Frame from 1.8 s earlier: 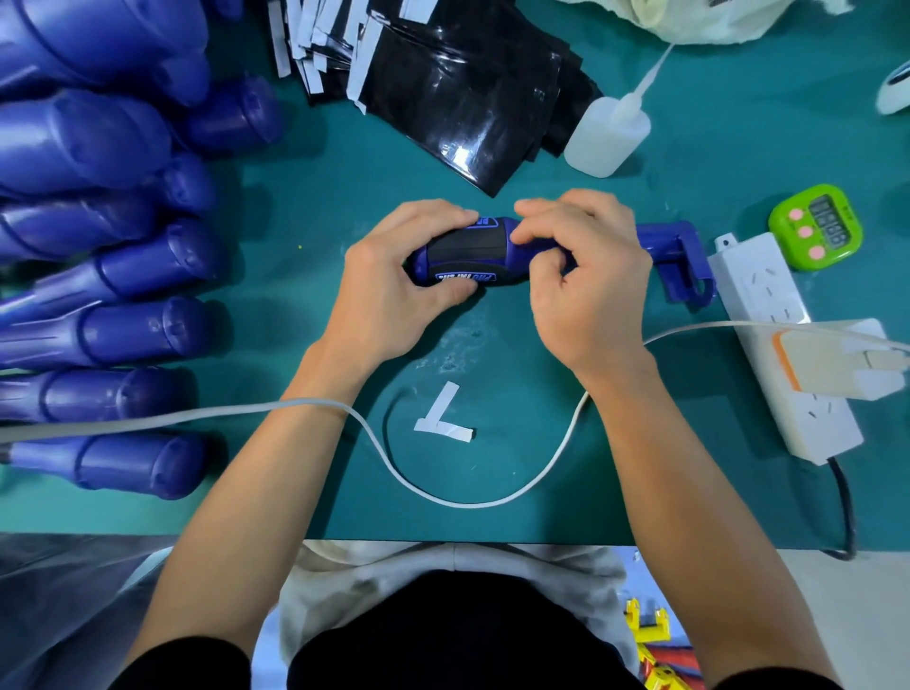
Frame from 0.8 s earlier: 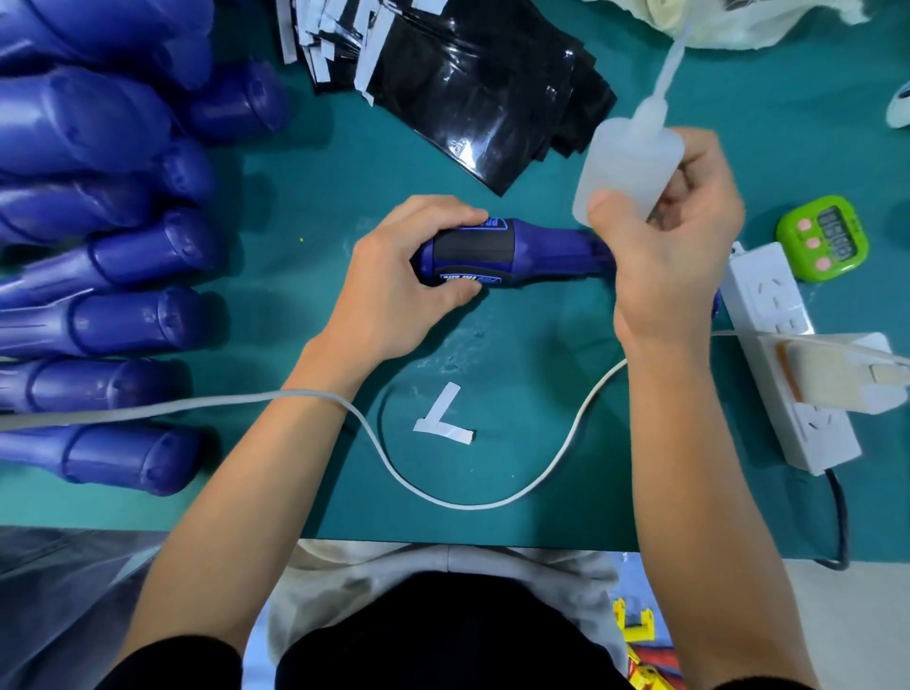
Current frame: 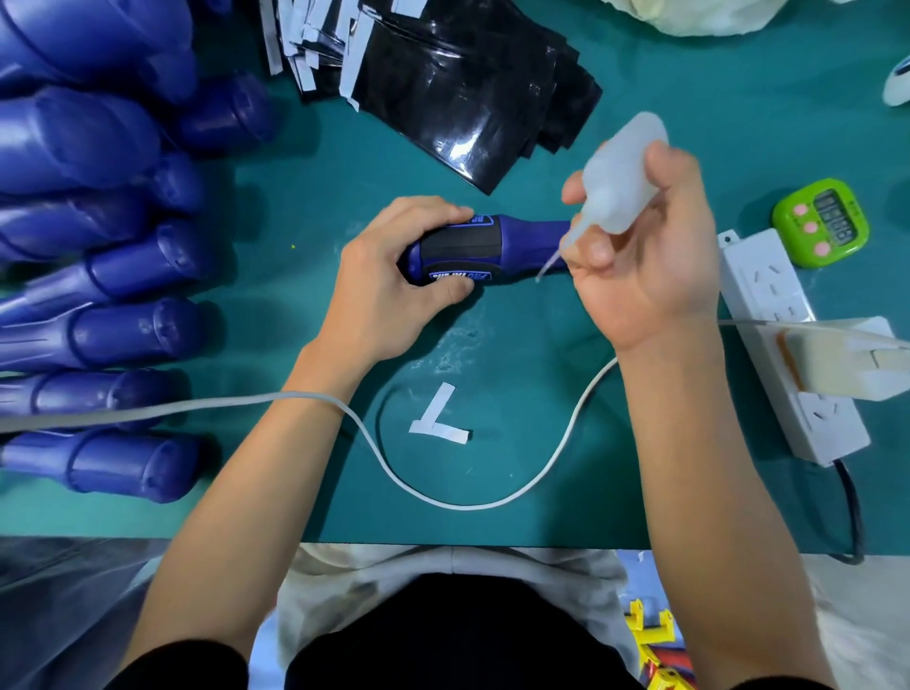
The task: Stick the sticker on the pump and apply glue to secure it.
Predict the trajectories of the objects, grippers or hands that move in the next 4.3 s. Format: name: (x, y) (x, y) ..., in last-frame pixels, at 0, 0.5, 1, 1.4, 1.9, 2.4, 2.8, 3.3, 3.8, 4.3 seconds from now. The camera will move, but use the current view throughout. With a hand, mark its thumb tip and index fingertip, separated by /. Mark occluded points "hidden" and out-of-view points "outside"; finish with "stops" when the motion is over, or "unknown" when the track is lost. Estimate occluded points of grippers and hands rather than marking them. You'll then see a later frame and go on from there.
translucent glue bottle: (623, 175) (628, 161) (573, 174) (555, 182) (546, 186) (542, 186) (542, 187) (544, 195) (549, 203) (555, 200)
right hand: (625, 158)/(599, 175) (589, 185)/(590, 211) (510, 187)/(495, 235) (497, 197)/(480, 238) (486, 208)/(475, 251) (484, 206)/(471, 243) (484, 205)/(469, 239) (488, 210)/(472, 237) (494, 216)/(479, 242) (500, 212)/(482, 245)

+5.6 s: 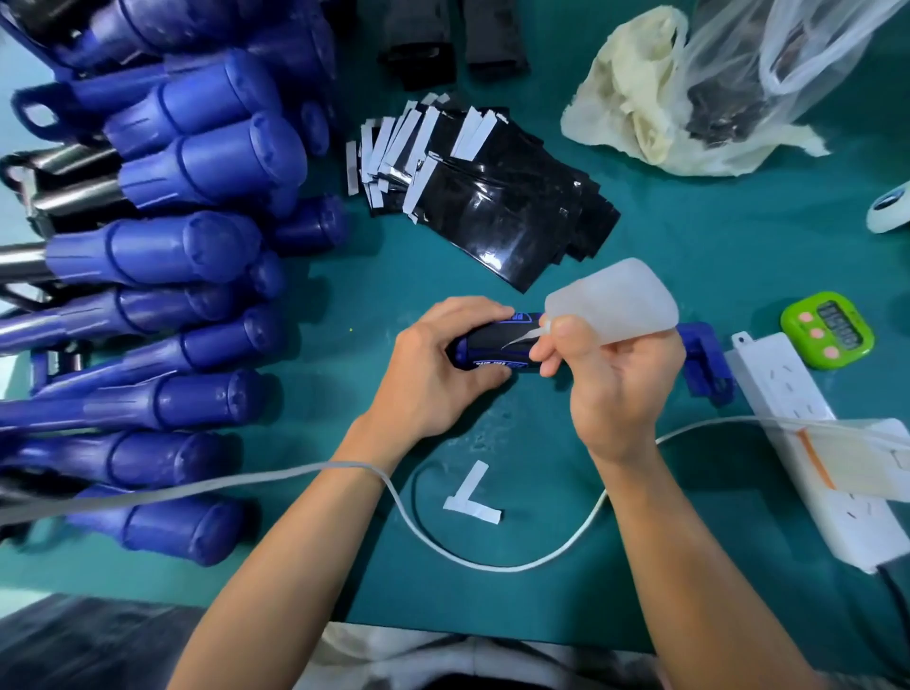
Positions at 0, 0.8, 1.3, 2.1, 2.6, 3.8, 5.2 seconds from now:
translucent glue bottle: (610, 303) (622, 303) (634, 300) (657, 299) (623, 309) (666, 220) (627, 242)
right hand: (561, 311)/(545, 350) (572, 307)/(561, 346) (582, 302)/(573, 338) (599, 298)/(584, 340) (572, 308)/(560, 342) (660, 261)/(686, 254) (517, 357)/(533, 309)

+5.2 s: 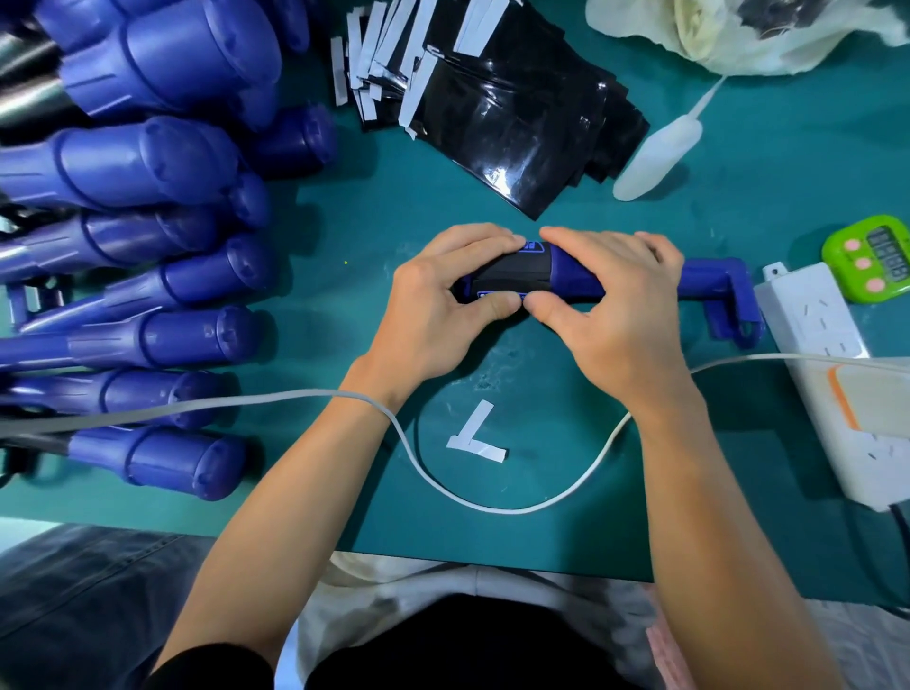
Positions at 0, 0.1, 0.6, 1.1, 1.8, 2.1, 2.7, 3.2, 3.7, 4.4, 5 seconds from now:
left hand: (509, 298)/(511, 245) (508, 299)/(510, 246) (507, 292)/(510, 246) (504, 292)/(515, 248) (503, 292)/(520, 252) (498, 292)/(519, 251) (478, 270)/(510, 248) (520, 289)/(521, 249) (506, 271)/(523, 250) (487, 261)/(505, 243) (476, 252)/(493, 221)
right hand: (528, 293)/(547, 240) (528, 291)/(548, 240) (534, 283)/(551, 237) (537, 276)/(548, 240) (546, 276)/(547, 244) (550, 275)/(547, 245) (557, 269)/(545, 242) (566, 260)/(546, 242) (569, 272)/(548, 244) (565, 265)/(553, 242) (541, 260)/(549, 243)

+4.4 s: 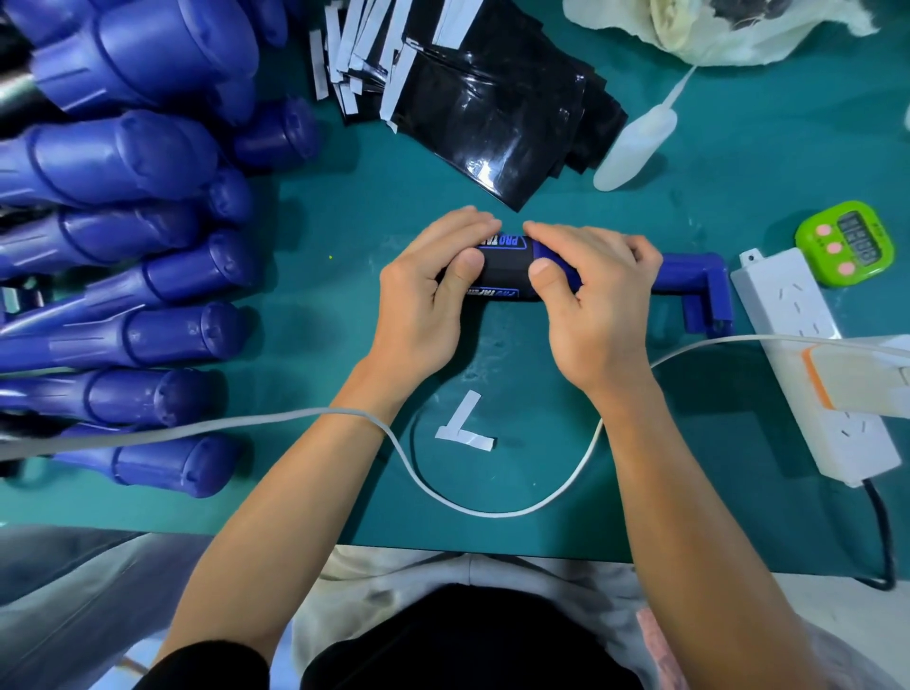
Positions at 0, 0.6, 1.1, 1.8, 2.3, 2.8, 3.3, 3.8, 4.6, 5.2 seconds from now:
blue hand pump with black label: (572, 270) (568, 268) (567, 270) (566, 269) (569, 268) (566, 268) (568, 267) (571, 268) (476, 248) (442, 286)
left hand: (469, 252)/(487, 234) (458, 242)/(474, 211) (455, 232)/(467, 208) (471, 245)/(472, 213) (484, 256)/(485, 223) (463, 248)/(470, 214) (486, 253)/(484, 216) (477, 248)/(478, 212) (459, 215)/(454, 201) (382, 193)/(402, 201)
right hand: (546, 253)/(533, 231) (522, 249)/(530, 232) (528, 247)/(529, 229) (508, 252)/(524, 234) (513, 247)/(526, 233) (498, 256)/(526, 241) (521, 245)/(525, 230) (527, 251)/(522, 226) (487, 311)/(493, 196) (490, 363)/(463, 282)

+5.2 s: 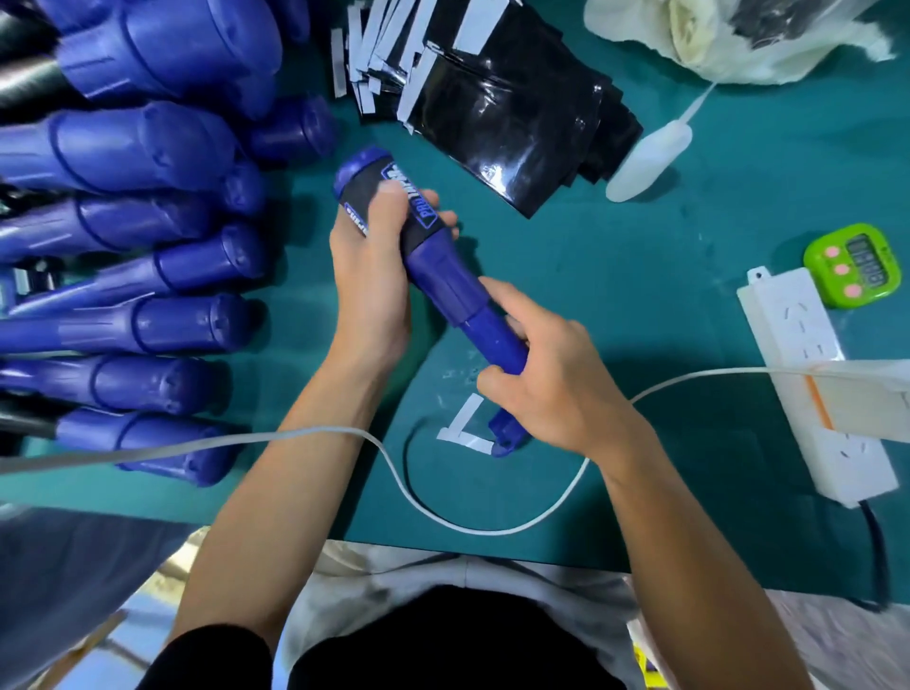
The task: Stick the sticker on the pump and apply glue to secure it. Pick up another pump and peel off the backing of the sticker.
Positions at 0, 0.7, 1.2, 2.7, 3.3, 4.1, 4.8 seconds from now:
blue hand pump with black label: (452, 289) (457, 297) (504, 269) outside outside outside outside
left hand: (398, 194)/(416, 203) (367, 182)/(384, 202) (458, 227)/(399, 159) outside outside outside (96, 214)/(67, 112)
right hand: (496, 367)/(473, 286) (500, 367)/(467, 289) (560, 328)/(533, 250) outside outside outside (285, 201)/(239, 90)

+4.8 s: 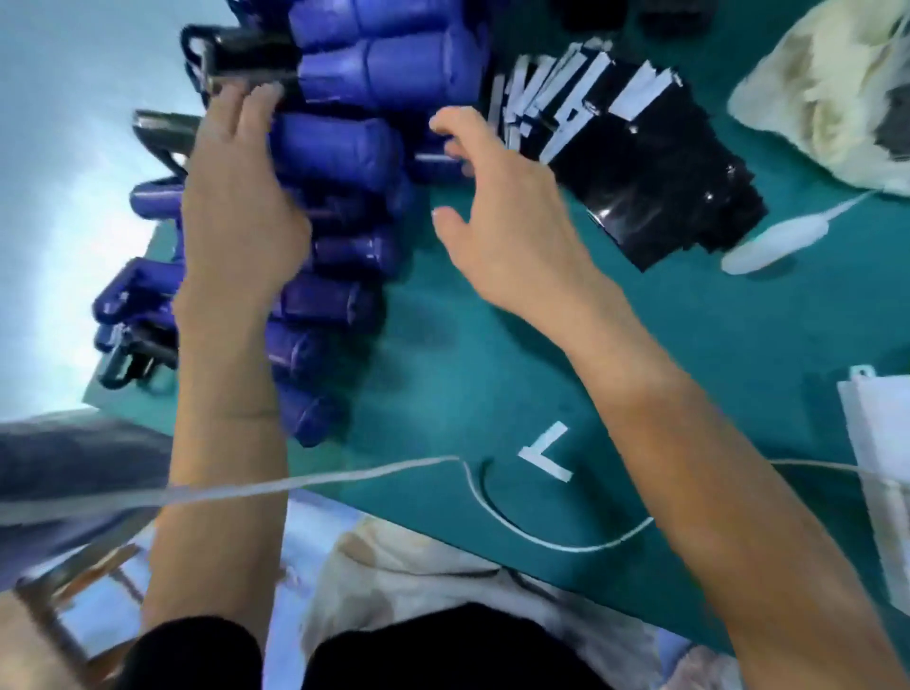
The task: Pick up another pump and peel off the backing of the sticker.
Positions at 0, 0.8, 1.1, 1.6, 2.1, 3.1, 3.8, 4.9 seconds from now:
blue hand pump with black shaft: (263, 147) (576, 315) (599, 303) (573, 367) (562, 284) (581, 272) stops
black sticker with blue logos: hidden hidden (643, 195) (620, 174) (751, 278) (613, 409) (630, 417) (610, 428)
left hand: (283, 196)/(283, 110) (569, 306)/(594, 291) (585, 310)/(624, 281) (571, 381)/(592, 342) (549, 304)/(580, 244) (598, 342)/(608, 328) (633, 337)/(619, 323) (639, 351)/(625, 351)
right hand: (443, 214)/(433, 117) (665, 371)/(676, 308) (714, 377)/(715, 305) (619, 230)/(651, 173) (758, 237)/(752, 248) (616, 356)/(663, 358) (642, 363)/(641, 357) (628, 365)/(618, 368)

